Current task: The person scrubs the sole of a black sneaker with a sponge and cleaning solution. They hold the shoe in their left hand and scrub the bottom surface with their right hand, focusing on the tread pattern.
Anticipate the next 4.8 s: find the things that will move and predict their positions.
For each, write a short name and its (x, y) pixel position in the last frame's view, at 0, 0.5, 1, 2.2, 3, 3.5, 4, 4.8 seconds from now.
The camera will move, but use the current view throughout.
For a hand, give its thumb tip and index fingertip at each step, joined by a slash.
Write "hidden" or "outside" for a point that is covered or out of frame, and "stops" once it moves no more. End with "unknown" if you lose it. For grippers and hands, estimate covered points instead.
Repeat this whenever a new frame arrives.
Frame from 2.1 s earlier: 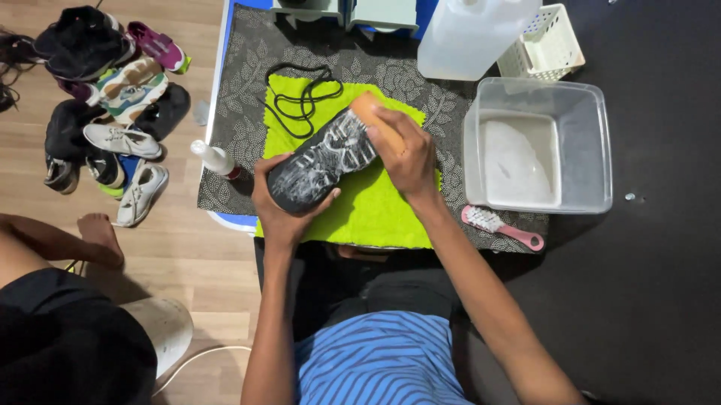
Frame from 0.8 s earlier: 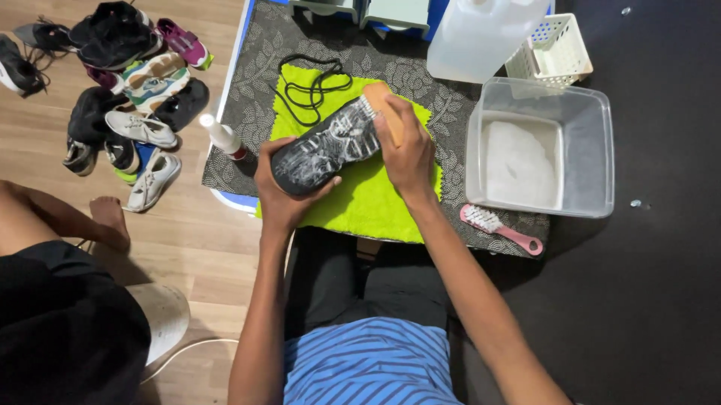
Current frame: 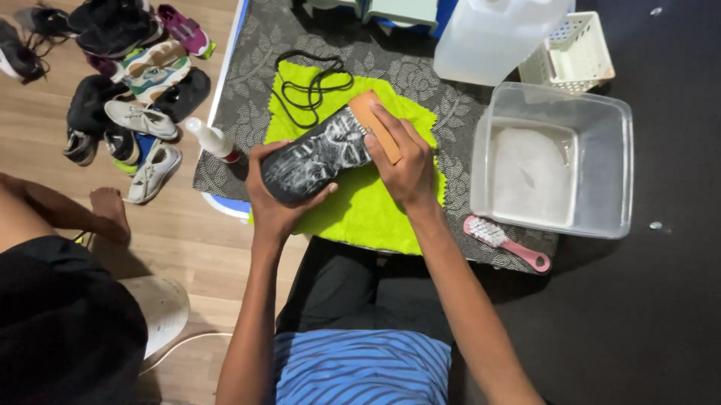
orange scrub brush: (376, 127) (372, 128) (364, 151) (384, 166) (392, 155) (375, 151) (378, 156) (399, 166)
right hand: (369, 138)/(374, 107) (375, 138)/(366, 107) (359, 171)/(352, 143) (375, 183)/(380, 149) (383, 170)/(392, 138) (364, 168)/(374, 134) (365, 173)/(375, 138) (395, 178)/(399, 153)

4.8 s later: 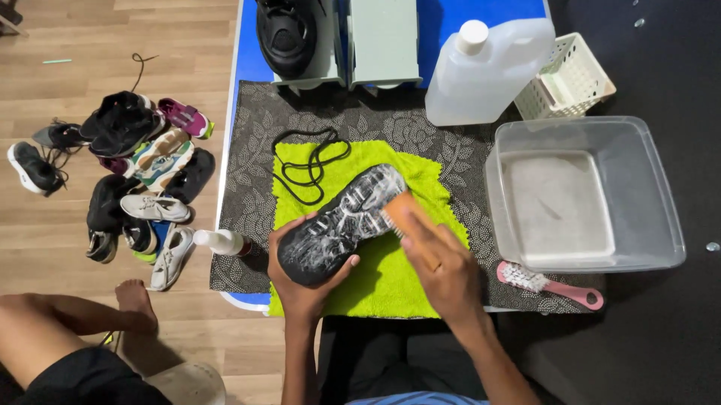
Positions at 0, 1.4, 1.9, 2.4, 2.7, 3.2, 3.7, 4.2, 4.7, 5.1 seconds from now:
orange scrub brush: (411, 226) (411, 206) (385, 220) (386, 190) (379, 188) (393, 183) (392, 197) (381, 220) (383, 231) (394, 227)
right hand: (410, 239)/(408, 211) (407, 214)/(407, 188) (381, 242)/(373, 212) (379, 206)/(371, 177) (377, 207)/(365, 180) (392, 198)/(384, 172) (391, 213)/(384, 191) (377, 237)/(366, 213) (383, 245)/(376, 218) (390, 244)/(381, 218)

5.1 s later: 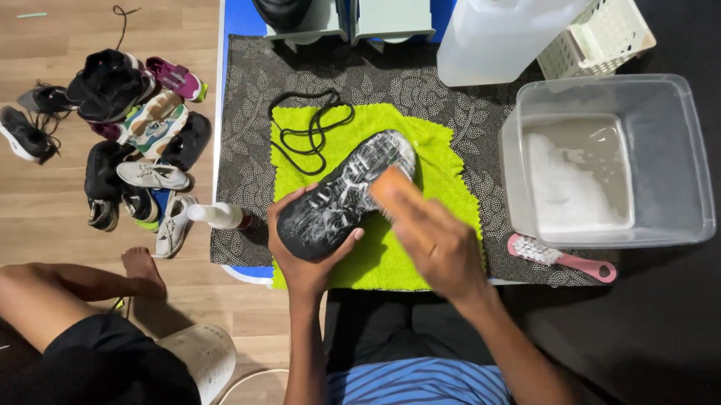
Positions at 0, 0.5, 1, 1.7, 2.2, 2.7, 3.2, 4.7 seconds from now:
orange scrub brush: (402, 204) (417, 188) (428, 176) (409, 152) (426, 206) (418, 208) (437, 188) (422, 205)
right hand: (398, 222)/(388, 193) (414, 199)/(405, 169) (418, 196)/(417, 167) (399, 162)/(401, 129) (414, 225)/(412, 187) (408, 230)/(424, 185) (428, 200)/(448, 172) (416, 222)/(425, 183)

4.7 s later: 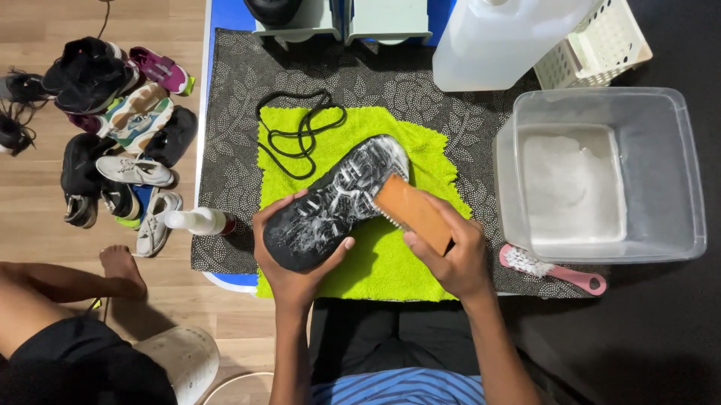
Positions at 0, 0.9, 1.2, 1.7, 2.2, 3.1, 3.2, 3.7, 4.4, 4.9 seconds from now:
orange scrub brush: (413, 214) (399, 213) (411, 207) (437, 185) (388, 236) (407, 169) (404, 169) (417, 208) (398, 163) (395, 152)
right hand: (407, 232)/(417, 190) (399, 232)/(409, 194) (404, 221)/(419, 186) (431, 194)/(451, 165) (377, 260)/(402, 214) (391, 190)/(422, 143) (390, 191)/(419, 144) (408, 223)/(425, 180) (391, 180)/(404, 133) (390, 169)/(407, 127)

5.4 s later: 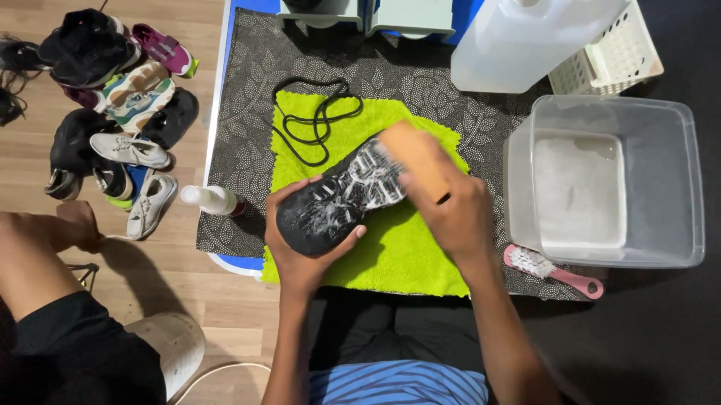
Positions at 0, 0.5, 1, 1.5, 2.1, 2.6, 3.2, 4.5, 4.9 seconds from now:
orange scrub brush: (415, 161) (411, 180) (400, 204) (409, 189) (404, 192) (407, 188) (412, 185) (421, 177) (419, 183)
right hand: (407, 182)/(425, 143) (404, 200)/(418, 157) (393, 232)/(400, 178) (398, 209)/(412, 159) (391, 215)/(406, 164) (403, 207)/(417, 164) (406, 201)/(422, 158) (414, 195)/(432, 159) (414, 200)/(429, 166)

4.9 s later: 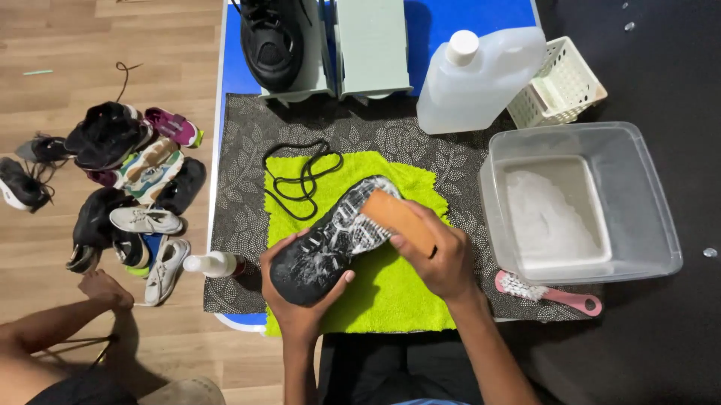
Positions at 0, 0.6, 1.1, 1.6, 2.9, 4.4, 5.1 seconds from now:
orange scrub brush: (399, 223) (403, 218) (395, 226) (407, 206) (384, 221) (416, 248) (393, 251)
right hand: (395, 239)/(407, 205) (398, 232)/(414, 206) (389, 248)/(404, 209) (403, 220)/(417, 194) (377, 248)/(383, 208) (406, 261)/(427, 226) (384, 267)/(401, 229)

